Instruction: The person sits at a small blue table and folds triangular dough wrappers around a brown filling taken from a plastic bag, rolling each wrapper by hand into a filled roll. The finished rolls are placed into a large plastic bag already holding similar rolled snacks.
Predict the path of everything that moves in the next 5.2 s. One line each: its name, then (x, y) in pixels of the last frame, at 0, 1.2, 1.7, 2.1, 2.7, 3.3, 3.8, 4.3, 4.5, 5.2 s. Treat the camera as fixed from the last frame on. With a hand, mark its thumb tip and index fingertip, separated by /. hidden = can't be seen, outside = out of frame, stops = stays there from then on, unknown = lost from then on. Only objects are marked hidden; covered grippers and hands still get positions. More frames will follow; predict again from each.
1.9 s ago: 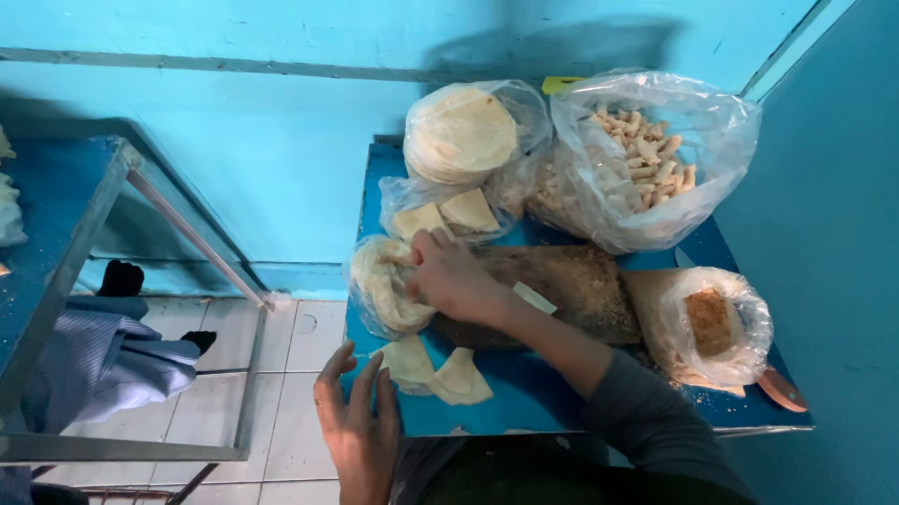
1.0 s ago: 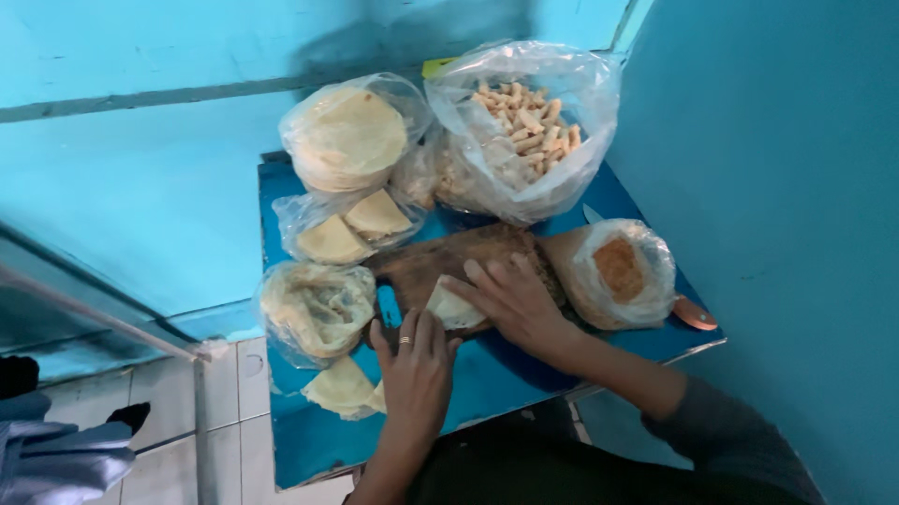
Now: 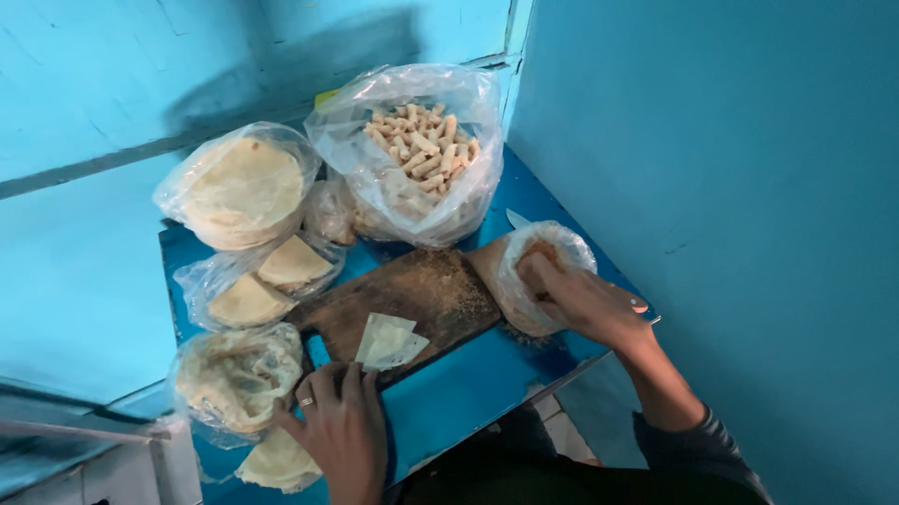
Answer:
left hand: (370, 375)/(355, 369) (373, 367)/(367, 367) (385, 369)/(380, 367) (377, 378)/(382, 359) (384, 370)/(385, 359) (383, 382)/(384, 373) (390, 369)/(379, 358) (385, 383)/(383, 365) (390, 380)/(387, 363) (393, 357)/(388, 356)
right hand: (540, 306)/(538, 272) (409, 356)/(393, 339) (481, 316)/(495, 289) (422, 359)/(415, 332) (419, 348)/(416, 324) (412, 357)/(408, 329) (416, 353)/(420, 325) (416, 358)/(406, 346) (419, 377)/(409, 349) (411, 358)/(408, 348)

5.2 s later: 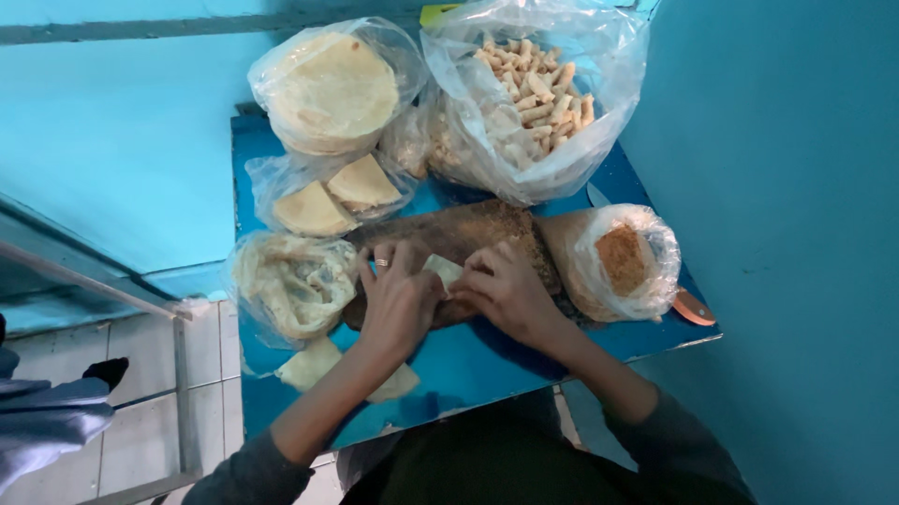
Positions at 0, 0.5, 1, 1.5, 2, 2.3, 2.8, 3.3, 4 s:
triangular dough wrapper (small roll): (444, 274) (444, 278) (442, 275) (442, 274) (439, 272) (445, 268) (455, 266) (451, 290) (447, 330)
left hand: (441, 294)/(436, 291) (440, 289)/(436, 284) (438, 297)/(436, 291) (437, 288)/(433, 279) (417, 260)/(419, 233) (412, 255)/(408, 232) (448, 282)/(442, 250) (453, 307)/(452, 288) (440, 336)/(441, 325)
right hand: (459, 299)/(459, 289) (455, 287)/(456, 276) (452, 288)/(456, 278) (455, 284)/(458, 279) (446, 265)/(447, 248) (447, 261)/(454, 246) (469, 270)/(458, 270) (464, 293)/(447, 299) (481, 338)/(483, 310)

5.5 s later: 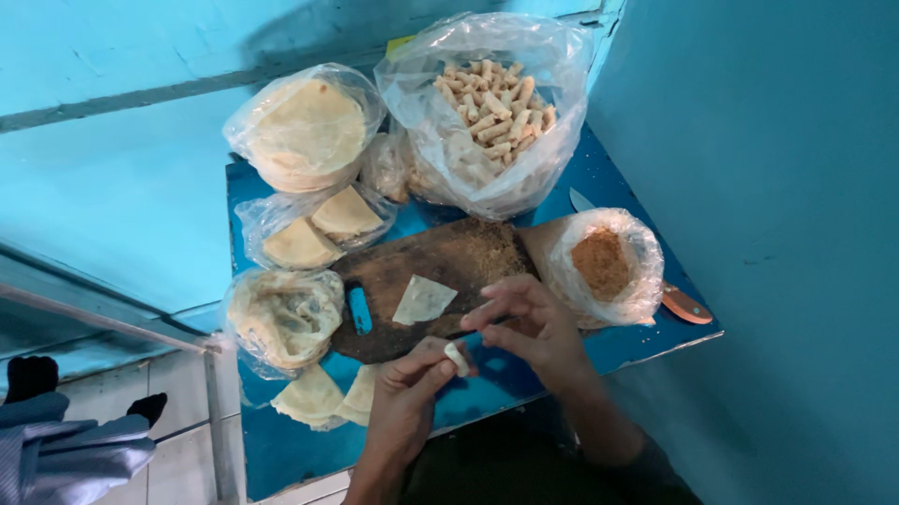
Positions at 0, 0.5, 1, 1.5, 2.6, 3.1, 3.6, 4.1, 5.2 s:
triangular dough wrapper (small roll): (457, 359) (472, 379) (471, 379) (469, 347) hidden hidden hidden hidden hidden
large plastic bag of rolled snacks: (486, 116) (486, 116) (486, 116) (486, 116) (487, 116) (486, 81) (490, 102) (481, 104) (481, 104)
left hand: (453, 368)/(463, 361) (465, 387)/(472, 376) (465, 385)/(468, 377) (445, 358)/(435, 321) (433, 146)/(443, 129) outside (436, 116)/(440, 97) (407, 304)/(395, 286) (406, 308)/(404, 303)
right hand: (487, 336)/(488, 292) (477, 363)/(461, 326) (480, 374)/(471, 340) (479, 352)/(463, 321) (555, 121)/(484, 61) outside (635, 117)/(701, 34) (602, 284)/(596, 260) (446, 303)/(434, 279)

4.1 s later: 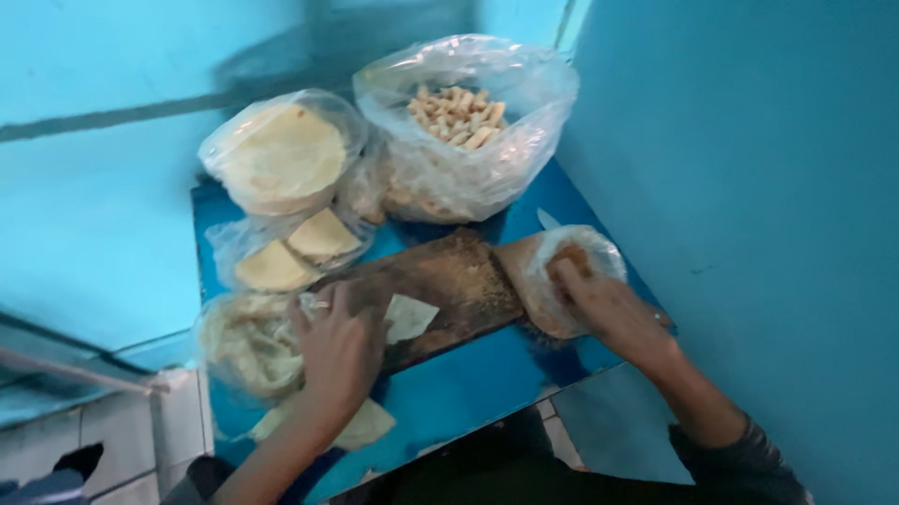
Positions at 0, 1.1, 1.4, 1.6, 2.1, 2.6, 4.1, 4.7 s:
left hand: (386, 327)/(374, 309) (385, 331)/(383, 326) (394, 333)/(386, 323) (392, 325)/(392, 313) (401, 330)/(396, 315) (401, 330)/(396, 325) (400, 335)/(399, 325) (399, 329)/(390, 303)
right hand: (569, 299)/(563, 277) (427, 324)/(415, 300) (429, 321)/(427, 285) (433, 323)/(431, 284) (430, 325)/(434, 278) (429, 320)/(432, 278) (420, 320)/(419, 313) (420, 322)/(419, 313)

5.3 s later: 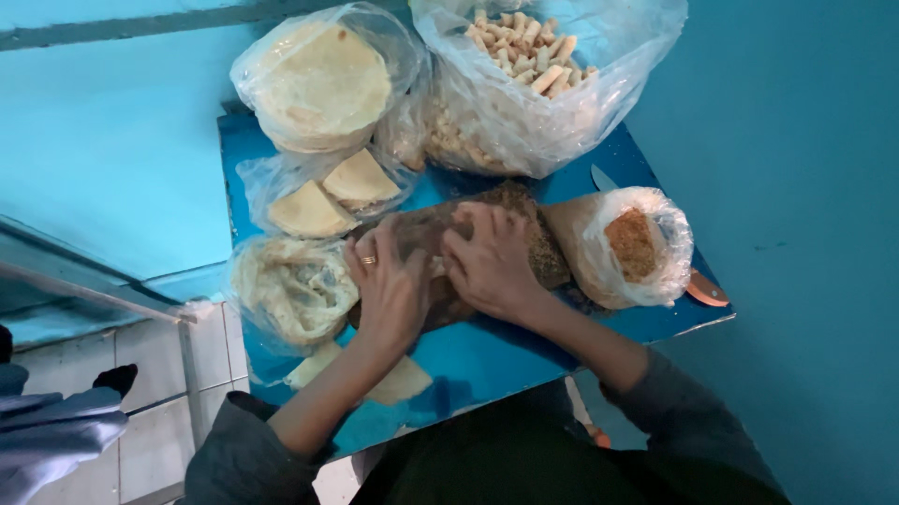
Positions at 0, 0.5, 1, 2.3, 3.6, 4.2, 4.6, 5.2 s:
triangular dough wrapper (small roll): (437, 265) (441, 259) (432, 251) (464, 302) (456, 318) (441, 315) (515, 137) hidden
small stack of triangular dough wrappers: (400, 380) (400, 380) (400, 380) (400, 380) (400, 380) (400, 380) (400, 380) (368, 397)
left hand: (428, 265)/(427, 246) (388, 243)/(380, 210) (389, 248)/(385, 218) (453, 327)/(444, 275) (461, 322)/(449, 302) (448, 315)/(440, 295) (407, 346)/(379, 300) (275, 394)/(258, 379)
right hand: (446, 260)/(451, 250) (452, 251)/(454, 237) (447, 265)/(431, 234) (485, 306)/(448, 282) (484, 323)/(507, 290) (468, 330)/(464, 299) (577, 128)/(567, 117) (378, 391)/(343, 376)

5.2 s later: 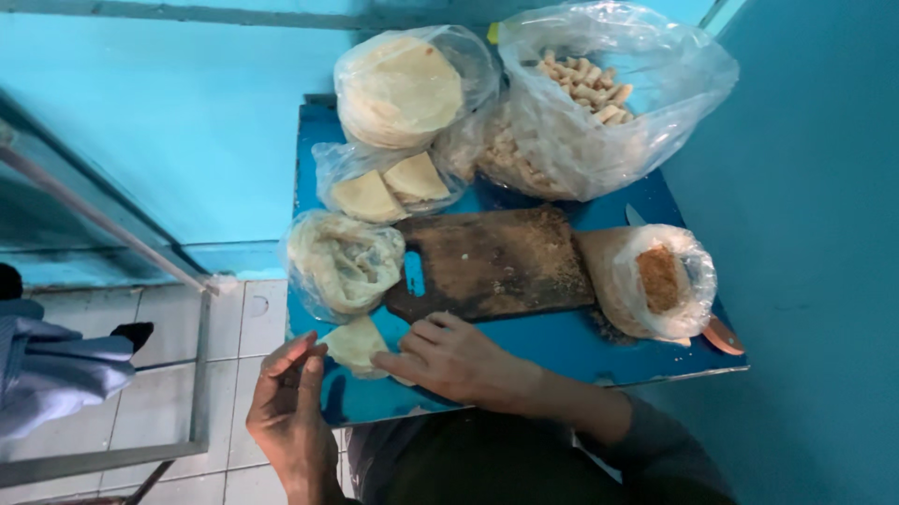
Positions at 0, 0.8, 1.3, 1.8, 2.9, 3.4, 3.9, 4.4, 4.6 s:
small stack of triangular dough wrappers: (402, 376) (477, 290) (458, 331) (430, 349) (436, 343) (436, 343) (436, 343) (436, 343) hidden
triangular dough wrapper: hidden hidden (485, 362) (502, 322) (472, 288) stops
left hand: (314, 361)/(302, 343) (362, 364)/(356, 340) (445, 343)/(447, 330) (445, 359)/(417, 320) (452, 291)/(464, 248) (453, 342)/(452, 306) (356, 388)/(355, 362) (434, 338)/(432, 307) (445, 329)/(443, 298)
right hand: (407, 375)/(379, 355) (497, 287)/(506, 276) (488, 356)/(469, 324) (504, 345)/(510, 332) (482, 288)/(486, 264) (475, 268)/(433, 245) (432, 280)/(409, 282) (495, 278)/(465, 260) (497, 296)/(470, 267)

